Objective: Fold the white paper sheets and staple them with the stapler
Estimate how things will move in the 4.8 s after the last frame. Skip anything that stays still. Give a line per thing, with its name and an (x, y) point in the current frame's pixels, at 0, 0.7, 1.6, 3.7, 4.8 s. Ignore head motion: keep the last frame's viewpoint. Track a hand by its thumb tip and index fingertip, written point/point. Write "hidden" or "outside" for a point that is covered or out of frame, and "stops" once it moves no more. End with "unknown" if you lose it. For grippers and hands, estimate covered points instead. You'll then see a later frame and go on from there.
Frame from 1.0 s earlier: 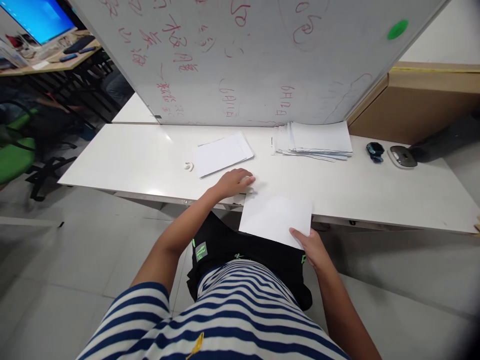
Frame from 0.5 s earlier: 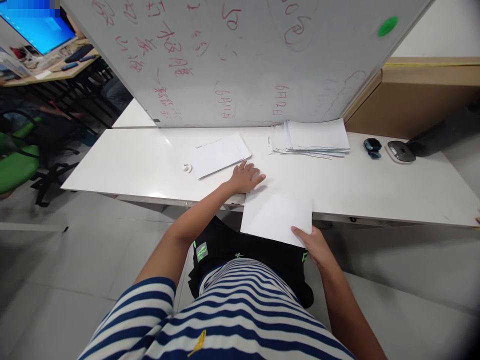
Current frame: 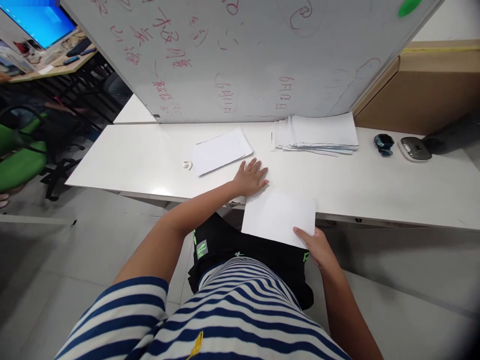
beige stapler: hidden hidden (239, 202) (248, 176) (246, 176)
white paper sheets: (279, 217) (279, 218) (280, 218) hidden (321, 131)

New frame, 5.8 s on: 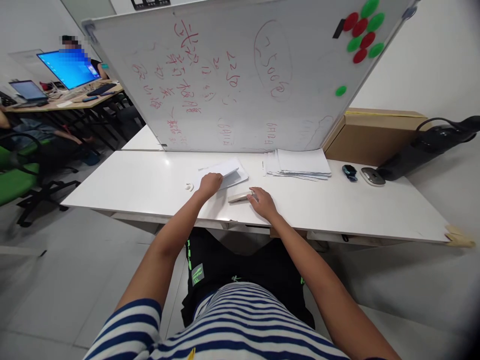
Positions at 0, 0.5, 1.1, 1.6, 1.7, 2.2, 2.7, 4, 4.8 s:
white paper sheets: (225, 170) (224, 171) (266, 193) (307, 229) (301, 227) (297, 228) (295, 230) (286, 237) (284, 237)
white paper sheet: hidden hidden (222, 177) (225, 173) (225, 172) (222, 172) (219, 167) (284, 237) hidden
left hand: (221, 178)/(220, 184) (226, 176)/(224, 180) (256, 204)/(257, 204) (226, 190)/(223, 183) (226, 190)/(223, 183) (219, 181)/(220, 185) (215, 177)/(213, 180) (269, 247)/(270, 246) (267, 245)/(267, 247)
right hand: (249, 196)/(248, 189) (249, 194)/(248, 189) (278, 189)/(272, 188) (328, 232)/(328, 229) (322, 233)/(322, 229) (317, 236)/(318, 232) (314, 236)/(315, 232) (317, 232)/(307, 234) (319, 232)/(312, 231)

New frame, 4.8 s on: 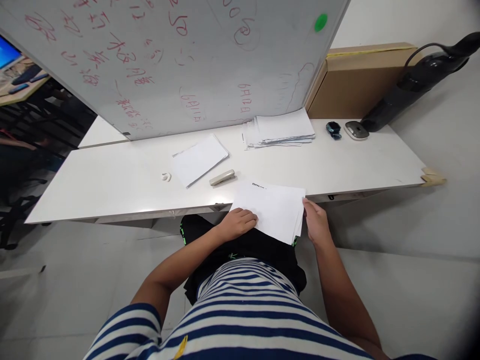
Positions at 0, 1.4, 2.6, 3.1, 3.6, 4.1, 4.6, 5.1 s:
white paper sheets: (270, 211) (269, 210) (256, 207) (248, 201) (255, 197) (225, 177) (227, 185) (229, 192)
left hand: (254, 223)/(255, 224) (259, 234)/(261, 226) (223, 213)/(216, 221) (206, 199)/(208, 212) (217, 203)/(218, 208) (199, 186)/(200, 178) (205, 187)/(209, 182) (213, 194)/(214, 188)
right hand: (304, 200)/(298, 199) (290, 206)/(289, 202) (272, 202)/(273, 194) (270, 195)/(276, 190) (276, 197)/(280, 191) (247, 178)/(250, 173) (239, 185)/(241, 172) (240, 189)/(241, 180)

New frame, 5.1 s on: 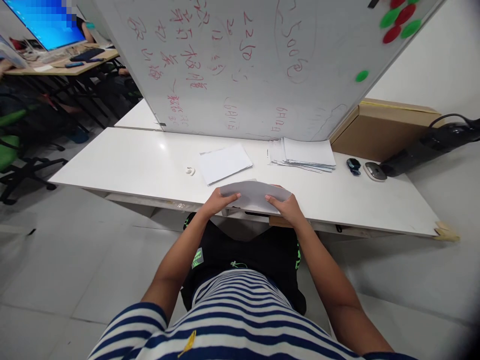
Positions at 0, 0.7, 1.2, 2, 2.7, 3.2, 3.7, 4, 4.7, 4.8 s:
white paper sheets: (254, 196) (259, 193) (271, 206) (280, 214) (273, 218) stops
left hand: (240, 194)/(239, 190) (242, 192)/(243, 190) (252, 199)/(253, 195) (246, 188)/(251, 183) (254, 189)/(254, 186) (270, 175)/(264, 176) (270, 180)/(264, 175) stops
right hand: (268, 196)/(267, 188) (271, 195)/(269, 192) (282, 215)/(282, 212) (295, 222)/(294, 221) (287, 224)/(286, 222) stops

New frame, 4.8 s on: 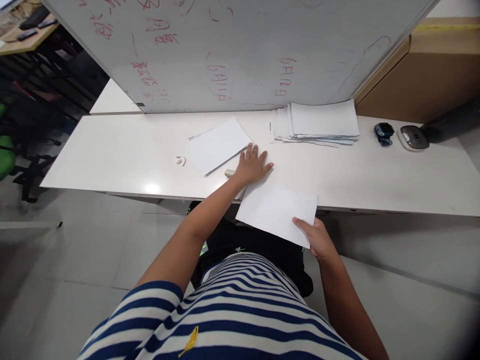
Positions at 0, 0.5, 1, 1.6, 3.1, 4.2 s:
white paper sheets: (277, 213) (276, 215) (275, 213) (308, 187) (289, 197) (379, 108)
left hand: (273, 164)/(267, 153) (273, 168)/(266, 156) (272, 165)/(265, 157) (237, 184)/(239, 177) (231, 186)/(231, 179) (234, 185)/(232, 178)
right hand: (293, 218)/(291, 215) (292, 219)/(291, 215) (291, 221)/(290, 215) (321, 191)/(330, 189) (293, 203)/(279, 212) (377, 134)/(359, 154)

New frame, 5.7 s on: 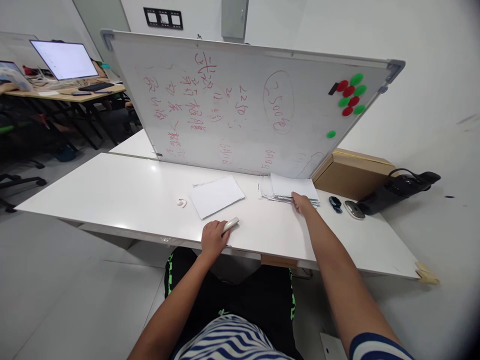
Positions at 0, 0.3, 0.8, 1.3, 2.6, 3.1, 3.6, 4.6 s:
white sheets with printed form: (217, 196) (217, 196) (217, 196) (218, 194) (217, 192) (219, 190) (248, 204) (281, 241)
left hand: (228, 229)/(228, 223) (229, 229)/(228, 223) (232, 231)/(228, 221) (208, 213)/(210, 208) (207, 207)/(207, 208) (204, 205)/(203, 206) (209, 210)/(199, 219) (246, 243)/(243, 246)

